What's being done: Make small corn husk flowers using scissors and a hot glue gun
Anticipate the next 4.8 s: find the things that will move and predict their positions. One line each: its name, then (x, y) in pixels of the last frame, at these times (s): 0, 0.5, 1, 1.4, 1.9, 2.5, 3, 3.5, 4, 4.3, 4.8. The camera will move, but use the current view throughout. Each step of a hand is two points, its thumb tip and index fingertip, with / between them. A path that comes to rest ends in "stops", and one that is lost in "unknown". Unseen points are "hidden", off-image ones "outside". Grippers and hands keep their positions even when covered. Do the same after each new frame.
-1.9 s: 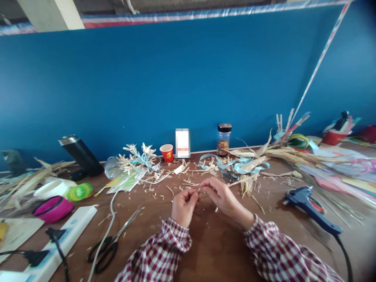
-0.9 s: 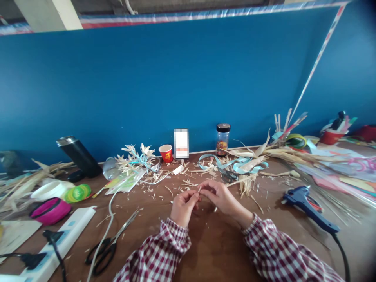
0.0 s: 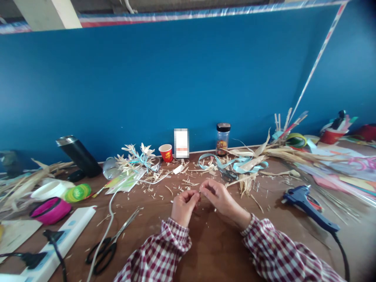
small dark-handled scissors: (227, 175) (227, 175) (227, 175) (224, 176) (221, 177) (216, 179) (201, 186) (204, 186) (205, 186) (202, 192) (197, 199)
thin corn husk flower stem: (197, 193) (187, 185) (154, 177) (168, 176) (171, 180) (183, 185) (192, 191) (195, 192) (194, 192) (186, 186) (183, 186)
left hand: (199, 193)/(200, 194) (189, 184)/(189, 185) (156, 174)/(154, 174) (169, 177)/(168, 177) (174, 178)/(174, 180) (184, 182)/(186, 188) (196, 191)/(197, 194) (197, 191)/(197, 195) (198, 191)/(198, 195) (188, 185)/(189, 189) (186, 187)/(186, 191)
right hand: (202, 188)/(203, 192) (208, 181)/(205, 179) (193, 193)/(193, 195) (229, 174)/(228, 174) (238, 164)/(232, 165) (209, 179)/(207, 171) (197, 191)/(200, 179) (198, 191)/(202, 179) (199, 190)/(203, 179) (197, 193)/(198, 182) (195, 206)/(196, 203)

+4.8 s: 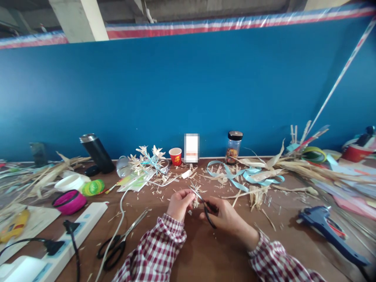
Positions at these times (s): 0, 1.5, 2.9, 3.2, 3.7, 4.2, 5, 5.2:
small dark-handled scissors: (206, 207) (206, 207) (229, 196) (234, 193) stops
thin corn husk flower stem: (193, 193) (193, 197) (195, 193) (200, 196) hidden hidden hidden hidden
left hand: (196, 193)/(195, 197) (199, 196)/(197, 199) (199, 194)/(199, 193) (204, 197)/(203, 197) (222, 225)/(226, 215) (231, 237)/(231, 230) stops
right hand: (204, 214)/(204, 211) (206, 211)/(206, 211) (232, 188)/(230, 184) (207, 198)/(204, 195) (222, 173)/(221, 177) (193, 182)/(195, 187) (190, 178)/(189, 180) (192, 178)/(189, 178)

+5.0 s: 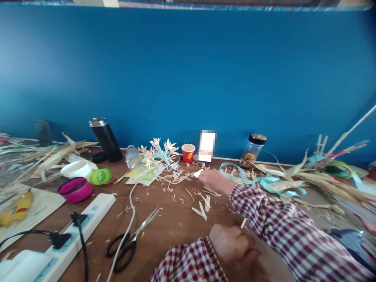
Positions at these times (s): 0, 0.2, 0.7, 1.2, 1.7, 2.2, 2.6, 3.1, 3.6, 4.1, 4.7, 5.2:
thin corn husk flower stem: hidden hidden hidden hidden hidden (213, 194) (216, 201) (211, 197) (213, 198) (215, 199) stops
V-shaped corn husk petals: (201, 211) (201, 211) (201, 211) (201, 211) (201, 212) (223, 191) (220, 194) (215, 190) (215, 190) (217, 191) stops
left hand: (260, 255)/(251, 244) (259, 255)/(253, 244) (260, 255)/(251, 246) (267, 268)/(254, 251) (265, 261)/(253, 250) (218, 195)/(216, 192) (225, 201)/(221, 197) (219, 196)/(216, 197) (219, 197)/(216, 195) (221, 199)/(216, 195) stops
right hand: (205, 178)/(203, 181) (207, 179)/(203, 178) (221, 197)/(217, 196) (207, 201)/(207, 202) (204, 203)/(203, 204) (230, 185)/(230, 188) (227, 191)/(228, 193) (230, 188)/(228, 189) (221, 197)/(218, 197) stops

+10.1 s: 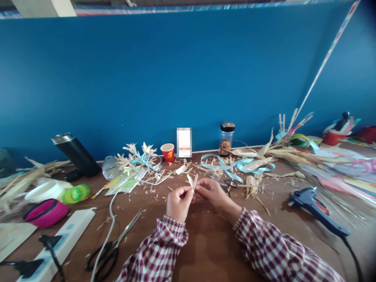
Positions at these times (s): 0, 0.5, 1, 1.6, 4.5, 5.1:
thin corn husk flower stem: (192, 190) (192, 190) (192, 190) (192, 191) (176, 184) (177, 184)
V-shaped corn husk petals: (193, 183) (192, 183) (193, 183) (193, 184) (176, 177) (177, 177)
left hand: (195, 189)/(194, 189) (194, 190)/(196, 192) (194, 190)/(196, 191) (194, 190)/(195, 190) (181, 180)/(179, 181) (182, 180)/(181, 183)

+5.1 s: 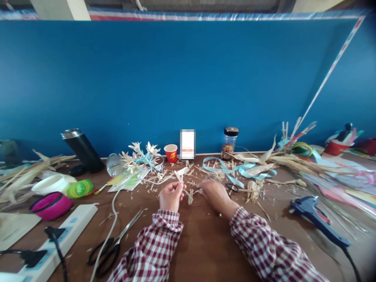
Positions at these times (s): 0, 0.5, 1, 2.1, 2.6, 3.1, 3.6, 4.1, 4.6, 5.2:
blue hot glue gun: (314, 215) (314, 215) (314, 215) (314, 215) (314, 215) (314, 215) (314, 215) (313, 212) (310, 181) (267, 170)
thin corn husk flower stem: (180, 185) (181, 186) (186, 188) (189, 190) (190, 191) (185, 188) (165, 179) (189, 189) (191, 190) (194, 191)
V-shaped corn husk petals: (180, 178) (181, 178) (187, 180) (190, 182) (191, 183) (186, 180) (163, 171) (189, 180) (191, 182) (194, 183)
left hand: (185, 181)/(184, 184) (186, 182)/(185, 184) (190, 186)/(190, 188) (194, 187)/(194, 190) (195, 188)/(194, 191) (190, 185)/(189, 187) (169, 176)/(167, 176) (194, 186)/(192, 187) (196, 187)/(195, 190) (199, 189)/(199, 194)
right hand: (202, 190)/(199, 189) (207, 187)/(202, 187) (207, 185)/(204, 184) (204, 188)/(201, 188) (203, 192)/(200, 193) (229, 213)/(223, 212) (365, 215)/(359, 206) (314, 222)/(317, 214) (314, 192)/(314, 182) (256, 173)/(253, 180)

